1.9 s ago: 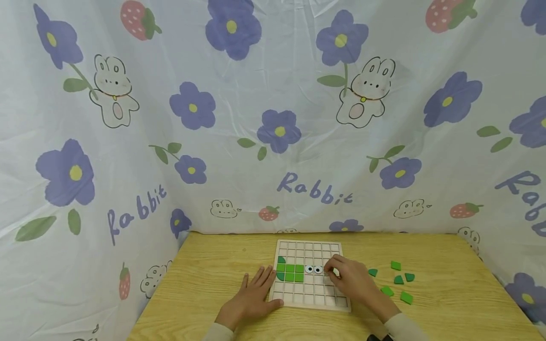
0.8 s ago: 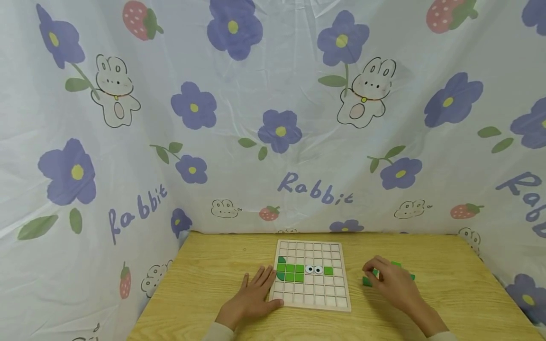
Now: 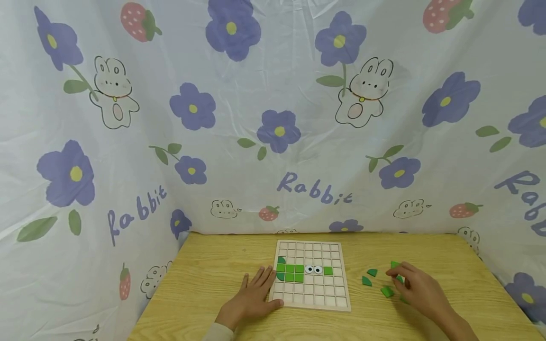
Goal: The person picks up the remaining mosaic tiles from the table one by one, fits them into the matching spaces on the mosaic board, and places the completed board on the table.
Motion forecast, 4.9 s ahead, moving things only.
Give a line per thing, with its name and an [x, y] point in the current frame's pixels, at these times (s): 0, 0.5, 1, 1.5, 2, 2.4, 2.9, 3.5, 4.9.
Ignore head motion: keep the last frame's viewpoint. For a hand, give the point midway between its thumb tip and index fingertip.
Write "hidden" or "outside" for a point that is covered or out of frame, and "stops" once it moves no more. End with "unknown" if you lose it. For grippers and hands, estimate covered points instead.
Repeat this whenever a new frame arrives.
light green square tile: [387, 292] [387, 292] [385, 291] [383, 291] [382, 290] [378, 287] [374, 283] [366, 275] [333, 265]
right hand: [378, 276] [376, 286] [373, 292] [371, 291] [370, 288] [368, 285] [363, 282] [355, 277] [324, 267]

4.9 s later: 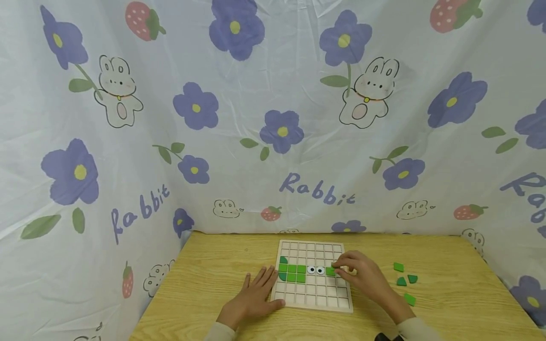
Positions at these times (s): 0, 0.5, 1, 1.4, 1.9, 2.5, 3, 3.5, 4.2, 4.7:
light green square tile: [335, 266] [324, 271] [315, 274] [312, 276] stops
right hand: [326, 268] [316, 272] [307, 274] [303, 274] [302, 277] [302, 280] [302, 281] [302, 281] [311, 276] [330, 269]

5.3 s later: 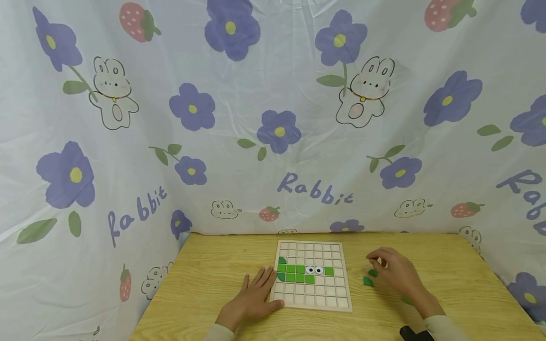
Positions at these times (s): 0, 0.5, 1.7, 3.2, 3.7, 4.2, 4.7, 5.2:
light green square tile: hidden hidden [396, 265] [394, 264] [387, 260] [376, 260] [364, 260] [352, 260]
right hand: [359, 258] [377, 255] [383, 264] [381, 263] [375, 260] [365, 261] [354, 261] [342, 261]

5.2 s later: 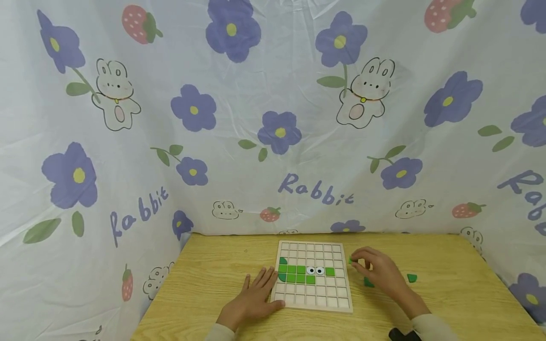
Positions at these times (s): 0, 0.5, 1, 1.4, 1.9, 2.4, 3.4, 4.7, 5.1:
light green square tile: [352, 260] [341, 264] [329, 270] [324, 276] [321, 280] stops
right hand: [342, 261] [329, 265] [320, 271] [314, 276] [310, 280] [310, 281] [311, 283] [340, 272] [359, 271]

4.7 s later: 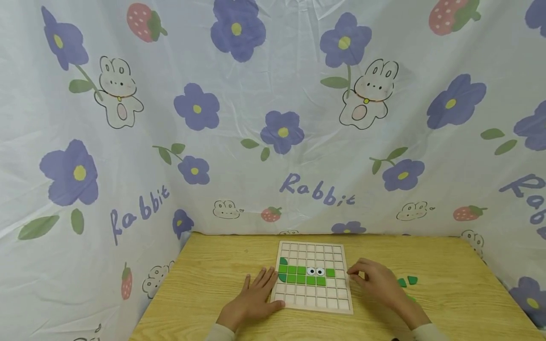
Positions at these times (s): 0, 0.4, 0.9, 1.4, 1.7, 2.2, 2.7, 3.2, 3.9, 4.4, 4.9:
light green square tile: [411, 299] [411, 299] [411, 299] [411, 299] [411, 299] [409, 299] [409, 299] [408, 299] [401, 294] [391, 286] [380, 279]
right hand: [340, 274] [360, 272] [383, 278] [393, 286] [394, 290] [395, 296] [395, 299] [394, 297] [387, 293] [379, 285] [369, 279]

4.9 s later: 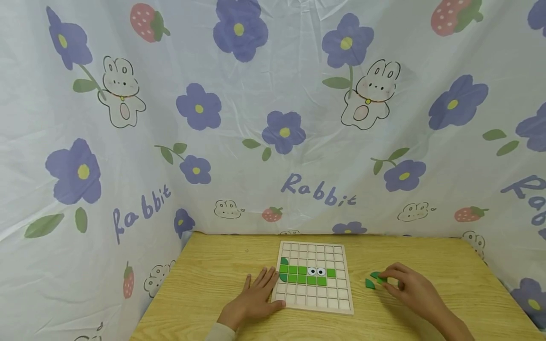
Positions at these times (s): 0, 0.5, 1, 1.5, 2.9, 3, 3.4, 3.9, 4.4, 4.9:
light green square tile: [381, 279] [372, 276] [362, 271] [351, 271] [332, 279] stops
right hand: [370, 279] [361, 276] [351, 272] [341, 270] [323, 280] [323, 281] [322, 282] [323, 283] [323, 283] [329, 277]

